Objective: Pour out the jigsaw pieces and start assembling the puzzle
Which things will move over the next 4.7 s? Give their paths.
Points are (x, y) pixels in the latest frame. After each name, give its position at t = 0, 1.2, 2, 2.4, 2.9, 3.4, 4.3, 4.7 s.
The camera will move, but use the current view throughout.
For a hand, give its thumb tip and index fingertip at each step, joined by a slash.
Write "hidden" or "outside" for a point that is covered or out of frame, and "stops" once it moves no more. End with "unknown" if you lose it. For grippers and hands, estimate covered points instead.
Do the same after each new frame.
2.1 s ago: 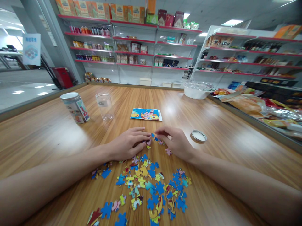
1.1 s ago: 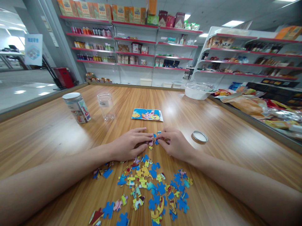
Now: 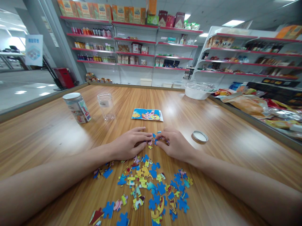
left hand: (146, 144)/(154, 140) (147, 145)/(155, 141) (147, 145)/(155, 142) (147, 146)/(156, 142) (146, 145)/(154, 131) (146, 145)/(154, 139) (146, 144)/(153, 143) (146, 144)/(153, 143)
right hand: (157, 142)/(156, 141) (157, 141)/(156, 140) (161, 140)/(154, 138) (165, 134)/(161, 136) (160, 138)/(162, 139) (161, 134)/(164, 140) (160, 139)/(163, 141) (158, 144)/(160, 145)

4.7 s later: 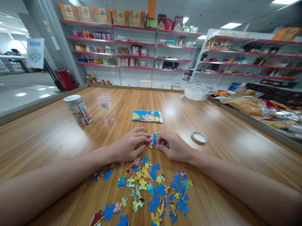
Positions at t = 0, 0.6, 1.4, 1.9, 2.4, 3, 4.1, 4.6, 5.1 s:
left hand: (146, 145)/(153, 145) (145, 145)/(153, 142) (146, 145)/(154, 142) (147, 147)/(153, 137) (146, 141)/(147, 141) (146, 142)/(146, 143) (136, 138)/(148, 135) (137, 140)/(150, 140) (135, 140)/(149, 138)
right hand: (158, 146)/(159, 146) (160, 143)/(160, 143) (161, 140)/(160, 140) (159, 139)/(155, 135) (155, 147)/(151, 148) (153, 147)/(150, 144) (154, 151)/(156, 155) (151, 159)/(150, 155) (153, 153)/(156, 155)

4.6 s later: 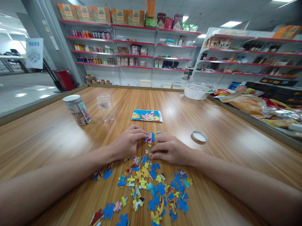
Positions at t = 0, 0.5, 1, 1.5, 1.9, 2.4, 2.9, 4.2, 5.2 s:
blue jigsaw piece: hidden hidden hidden (155, 143) (155, 141) (154, 143) (154, 143) (162, 137) (160, 137)
left hand: (137, 139)/(150, 139) (135, 140)/(149, 138) (134, 137)/(144, 138) (140, 142)/(151, 146) (142, 141)/(153, 143) (142, 141)/(153, 144) (141, 141)/(153, 143) (133, 139)/(136, 146) (129, 161)/(134, 151)
right hand: (151, 158)/(150, 155) (153, 152)/(156, 155) (152, 151)/(156, 151) (157, 139)/(162, 146) (156, 137)/(160, 144) (155, 139)/(159, 144) (155, 139)/(158, 144) (164, 140)/(159, 140) (163, 161)/(159, 162)

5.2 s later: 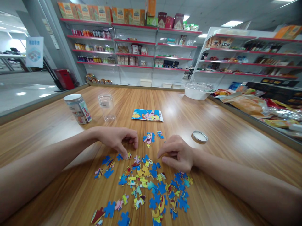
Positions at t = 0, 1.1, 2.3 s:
yellow patterned jigsaw piece: (129, 156) (141, 150) (147, 152)
left hand: (129, 160)/(135, 150) (142, 145)/(153, 145) (144, 151)/(151, 147)
right hand: (164, 161)/(160, 162) (158, 159)/(151, 158) (158, 155)/(149, 156)

